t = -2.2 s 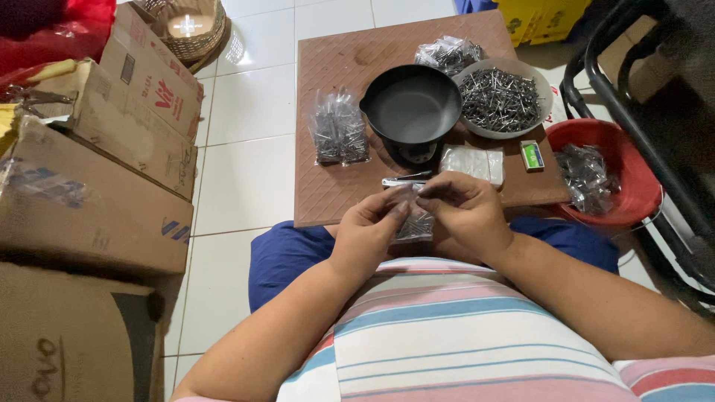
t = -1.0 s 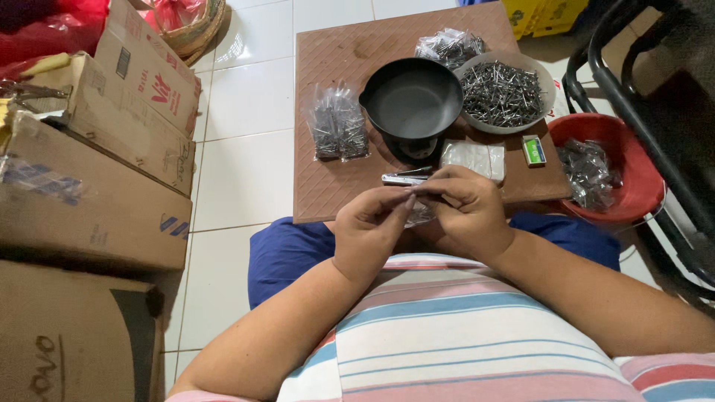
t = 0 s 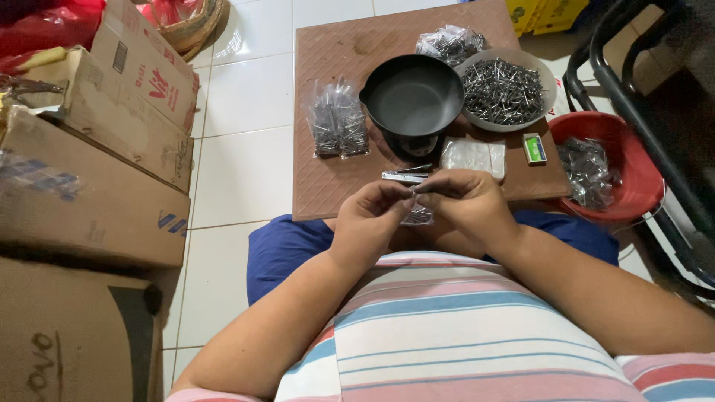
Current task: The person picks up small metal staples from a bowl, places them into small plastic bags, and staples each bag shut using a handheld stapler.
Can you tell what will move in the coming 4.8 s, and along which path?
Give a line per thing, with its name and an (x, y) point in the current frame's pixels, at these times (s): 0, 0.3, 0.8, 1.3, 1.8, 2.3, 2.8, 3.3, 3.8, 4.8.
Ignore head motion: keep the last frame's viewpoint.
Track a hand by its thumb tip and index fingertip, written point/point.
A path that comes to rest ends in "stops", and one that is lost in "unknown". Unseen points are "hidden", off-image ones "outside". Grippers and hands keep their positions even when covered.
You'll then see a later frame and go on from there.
left hand: (410, 200)/(409, 188) (410, 204)/(411, 192) (410, 207)/(403, 191) (413, 191)/(410, 184) (413, 184)/(407, 177) (407, 184)/(402, 174) (397, 189)/(399, 180) stops
right hand: (412, 196)/(414, 187) (414, 200)/(419, 186) (416, 193)/(433, 185) (418, 178)/(435, 167) (418, 183)/(427, 170) (410, 183)/(409, 169) (421, 180)/(413, 173) (421, 185)/(411, 178) (414, 193)/(409, 182) (408, 190)/(404, 176)

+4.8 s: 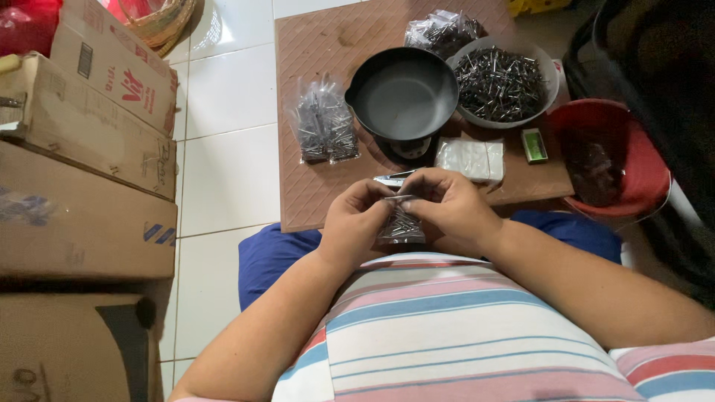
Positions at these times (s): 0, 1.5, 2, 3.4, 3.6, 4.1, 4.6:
small clear plastic bag of nails: (400, 223) (400, 224) (402, 210) (371, 199) (366, 198) (381, 197) (391, 209)
metal stapler with green tips: (397, 178) (397, 178) (397, 178) (389, 182) (386, 182) (422, 155) (415, 178)
left hand: (390, 202)/(392, 191) (382, 204)/(395, 195) (397, 195)/(394, 191) (359, 191)/(357, 187) (355, 190)/(354, 185) (371, 192)/(366, 186) (387, 194)/(382, 192)
right hand: (399, 206)/(395, 191) (409, 210)/(403, 197) (409, 196)/(409, 179) (411, 194)/(400, 180) (406, 188)/(402, 183) (414, 173)/(415, 149) (413, 199)/(416, 165)

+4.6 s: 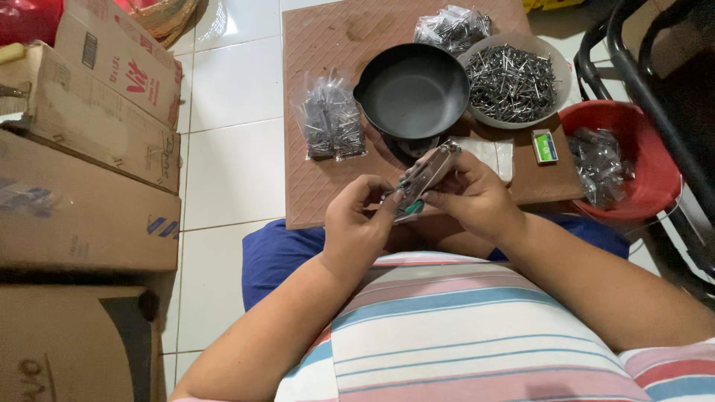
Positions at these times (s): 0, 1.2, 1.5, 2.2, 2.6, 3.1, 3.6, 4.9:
small clear plastic bag of nails: (400, 208) (406, 220) (402, 207) (407, 204) (404, 199) (411, 148) (436, 25) (443, 27)
metal stapler with green tips: (426, 176) (428, 178) (424, 177) (421, 168) (423, 173) (426, 140) outside (426, 177)
left hand: (396, 192)/(391, 190) (401, 193)/(395, 193) (423, 217)/(399, 189) (416, 204)/(397, 179) (399, 192)/(395, 182) (378, 170)/(376, 164) (352, 158)/(353, 162) (312, 142)/(310, 138)
right hand: (422, 197)/(427, 163) (421, 200)/(418, 178) (418, 195)/(418, 175) (408, 188)/(409, 169) (408, 194)/(416, 177) (425, 160)/(429, 152) (463, 18)/(454, 14) (431, 188)/(433, 178)

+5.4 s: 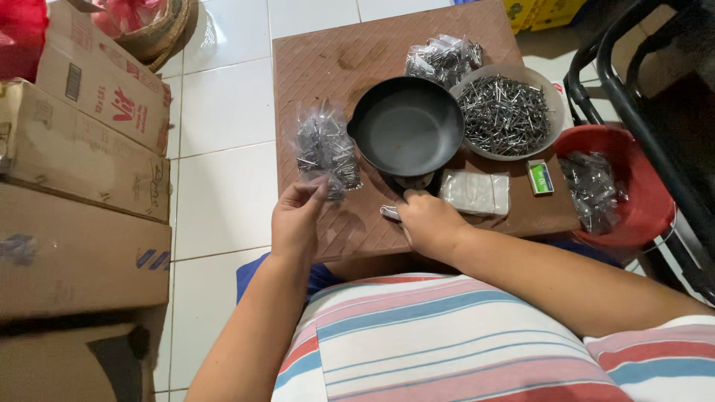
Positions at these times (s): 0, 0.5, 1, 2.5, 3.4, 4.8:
metal stapler with green tips: (393, 212) (395, 216) hidden (427, 253) stops
small clear plastic bag of nails: (327, 189) (358, 211) (396, 239) (400, 235) (400, 227) (407, 240)
left hand: (327, 183)/(320, 188) (361, 199)/(348, 204) (399, 232)/(385, 226) (401, 231)/(395, 219) (392, 220)/(386, 223) (397, 218)/(401, 211)
right hand: (408, 220)/(407, 212) (401, 224)/(398, 209) (389, 219)/(387, 215) (406, 233)/(408, 211) (402, 223)/(403, 206) (416, 214)/(417, 207)

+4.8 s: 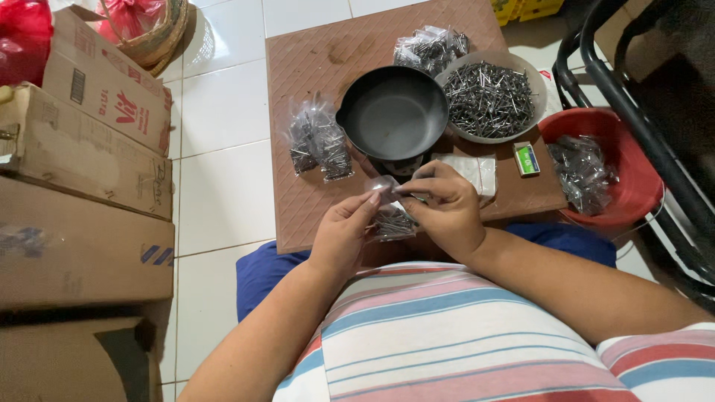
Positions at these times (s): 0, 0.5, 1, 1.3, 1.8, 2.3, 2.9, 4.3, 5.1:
left hand: (383, 196)/(387, 190) (383, 198)/(386, 191) (382, 200)/(386, 192) (386, 204)/(383, 182) (389, 207)/(381, 186) (390, 211)/(394, 200) (382, 209)/(389, 202) (390, 208)/(386, 198) (383, 217)/(388, 206)
right hand: (399, 190)/(399, 182) (399, 198)/(394, 189) (403, 200)/(395, 190) (400, 200)/(388, 194) (399, 202)/(392, 196) (398, 197)/(394, 190) (405, 195)/(403, 187) (389, 211)/(387, 198) (401, 212)/(392, 206)

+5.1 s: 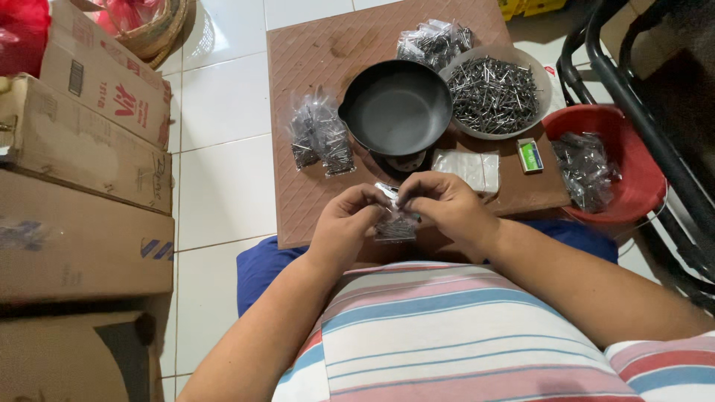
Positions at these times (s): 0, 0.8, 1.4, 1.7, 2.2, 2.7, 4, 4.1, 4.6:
metal stapler with green tips: (390, 193) (390, 193) (390, 193) (390, 193) (390, 193) (390, 193) (392, 201) (395, 202) (417, 177)
small clear plastic bag of nails: (395, 222) (398, 216) (396, 226) (397, 227) (396, 225) (398, 211) (368, 204) (369, 204) (384, 206)
left hand: (386, 213)/(391, 202) (386, 201)/(386, 194) (380, 208)/(384, 198) (381, 209)/(387, 201) (380, 209)/(389, 202) (385, 205)/(383, 190) (354, 197)/(353, 194) (354, 196)/(353, 193) (372, 200)/(370, 197)
right hand: (403, 208)/(395, 201) (397, 203)/(393, 189) (397, 207)/(390, 200) (403, 205)/(392, 202) (401, 211)/(398, 200) (404, 197)/(406, 187) (409, 210)/(414, 206) (405, 213)/(410, 205) (417, 196)/(418, 162)

